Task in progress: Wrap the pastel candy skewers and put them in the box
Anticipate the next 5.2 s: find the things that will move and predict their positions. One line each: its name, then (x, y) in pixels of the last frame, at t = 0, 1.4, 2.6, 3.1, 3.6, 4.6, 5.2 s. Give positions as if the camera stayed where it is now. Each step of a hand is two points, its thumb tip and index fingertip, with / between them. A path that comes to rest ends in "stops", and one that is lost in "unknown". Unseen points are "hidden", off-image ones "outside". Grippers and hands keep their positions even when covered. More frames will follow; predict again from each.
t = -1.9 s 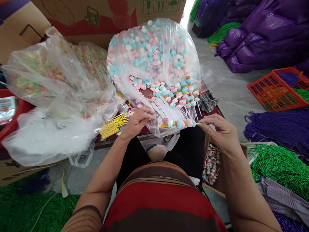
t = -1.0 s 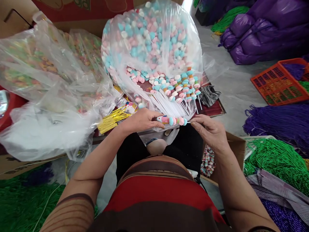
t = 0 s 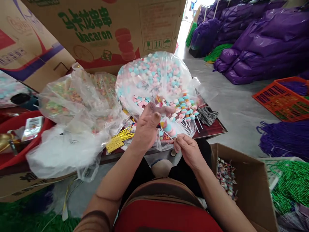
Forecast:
pastel candy skewer: (166, 124) (161, 122) (165, 121) (165, 119) (165, 119) (184, 137) (168, 132)
clear printed candy wrapper: (161, 116) (156, 115) (163, 117) (163, 115) (164, 118) (186, 134) (170, 130)
right hand: (178, 137)/(176, 140) (169, 139)/(168, 139) (170, 142)/(168, 149) (171, 142)/(167, 148) (169, 143)/(166, 148) (180, 139)/(179, 134) (159, 131)/(163, 132)

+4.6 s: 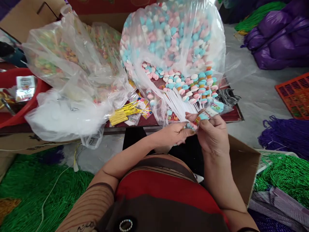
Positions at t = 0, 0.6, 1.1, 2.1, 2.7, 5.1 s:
pastel candy skewer: (202, 118) (183, 110) (120, 94) (149, 95) (163, 102) (161, 102)
clear printed candy wrapper: (205, 115) (187, 108) (119, 91) (149, 93) (165, 99) (160, 97)
gold twist tie: hidden hidden (145, 111) (147, 107) (157, 113) (164, 112)
left hand: (200, 131)/(189, 137) (177, 122)/(172, 126) (122, 99)/(126, 109) (150, 106)/(145, 112) (157, 109)/(155, 120) (161, 100)/(170, 107)
right hand: (199, 119)/(195, 115) (174, 108)/(177, 110) (148, 110)/(147, 111) (151, 109)/(150, 112) (155, 111)/(160, 113) (168, 109)/(167, 111)

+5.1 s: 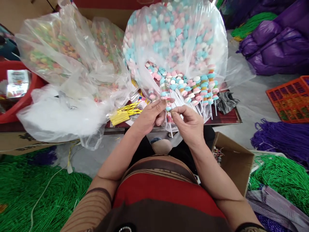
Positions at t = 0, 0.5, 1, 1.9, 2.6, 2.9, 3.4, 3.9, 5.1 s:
pastel candy skewer: (167, 103) (211, 139) hidden hidden hidden hidden hidden hidden hidden
clear printed candy wrapper: (166, 98) (210, 142) hidden hidden hidden hidden hidden hidden hidden
clear printed candy wrapper: hidden hidden (135, 96) (140, 95) (161, 91) (174, 97) (175, 119) (173, 121) (183, 118)
left hand: (168, 101)/(175, 109) (191, 141)/(203, 139) (133, 106)/(135, 105) (142, 97)/(143, 99) (134, 93)/(138, 89) (163, 103)/(163, 98) (167, 124)/(160, 127) (163, 125)/(153, 127) (181, 119)/(175, 119)
right hand: (173, 111)/(172, 113) (219, 129)/(216, 132) unknown

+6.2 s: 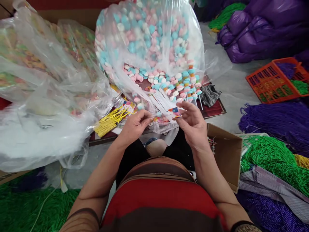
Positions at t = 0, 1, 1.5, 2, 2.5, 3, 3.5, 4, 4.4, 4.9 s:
clear printed candy wrapper: (167, 115) (163, 120) (166, 121) (160, 117) (154, 111) (150, 108) (151, 111) (154, 114) (159, 118) (161, 120)
pastel candy skewer: hidden hidden hidden hidden (190, 78) (194, 75) (188, 97) (180, 113) (181, 117) (181, 121)
left hand: (152, 120)/(149, 121) (155, 122)/(157, 119) (159, 122)/(162, 123) (154, 117)/(153, 121) (147, 112)/(147, 113) (145, 110)/(144, 110) (145, 111)/(144, 111) (146, 114)/(147, 115) (151, 117)/(152, 117) (154, 116)/(154, 117)
right hand: (175, 119)/(178, 105) (164, 122)/(168, 132) (172, 122)/(164, 130) (175, 125)/(169, 125) (192, 86)/(190, 86) (197, 86)/(193, 89) (200, 110)/(198, 111) (202, 117)/(199, 119) (202, 117)/(200, 119) (202, 121)/(199, 121)

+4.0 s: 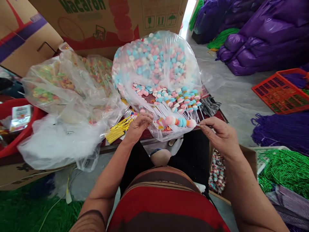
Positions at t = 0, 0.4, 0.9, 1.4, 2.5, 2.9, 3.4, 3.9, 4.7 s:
clear printed candy wrapper: (157, 122) (161, 126) (163, 128) (165, 128) (162, 110) (161, 108) (160, 112) (156, 110) (184, 133)
pastel candy skewer: (180, 122) (181, 125) (182, 129) (177, 129) (164, 113) (162, 111) (160, 112) (157, 111) (181, 136)
left hand: (150, 123)/(151, 123) (155, 125)/(155, 125) (157, 124)/(158, 125) (158, 126)/(159, 127) (172, 120)/(173, 117) (174, 125)/(175, 123) (173, 126)/(166, 133) (158, 116)/(166, 111) (181, 153)/(181, 165)
right hand: (200, 125)/(198, 127) (200, 126)/(199, 127) (201, 129)/(198, 129) (197, 132)/(195, 134) (173, 132)/(169, 132) (170, 133)/(168, 138) (173, 131)/(173, 120) (173, 129)/(168, 123) unknown

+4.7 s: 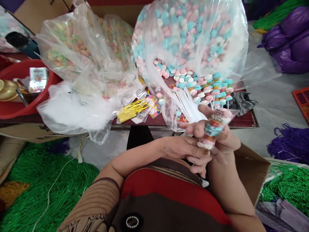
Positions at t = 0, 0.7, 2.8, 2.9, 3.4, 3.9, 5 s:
clear printed candy wrapper: (214, 128) (199, 109) (175, 93) (176, 94) (186, 101) (184, 92) (179, 135)
pastel candy skewer: (213, 130) (196, 111) (174, 94) (176, 95) (184, 102) (183, 94) (180, 133)
gold twist tie: hidden hidden (167, 108) (168, 109) (174, 116) (174, 107) (177, 113)
left hand: (210, 150)/(199, 160) (186, 126)/(183, 131) (168, 103)/(165, 113) (169, 104)/(166, 116) (176, 111)/(170, 124) (175, 102)/(170, 114) (168, 91)/(176, 117)

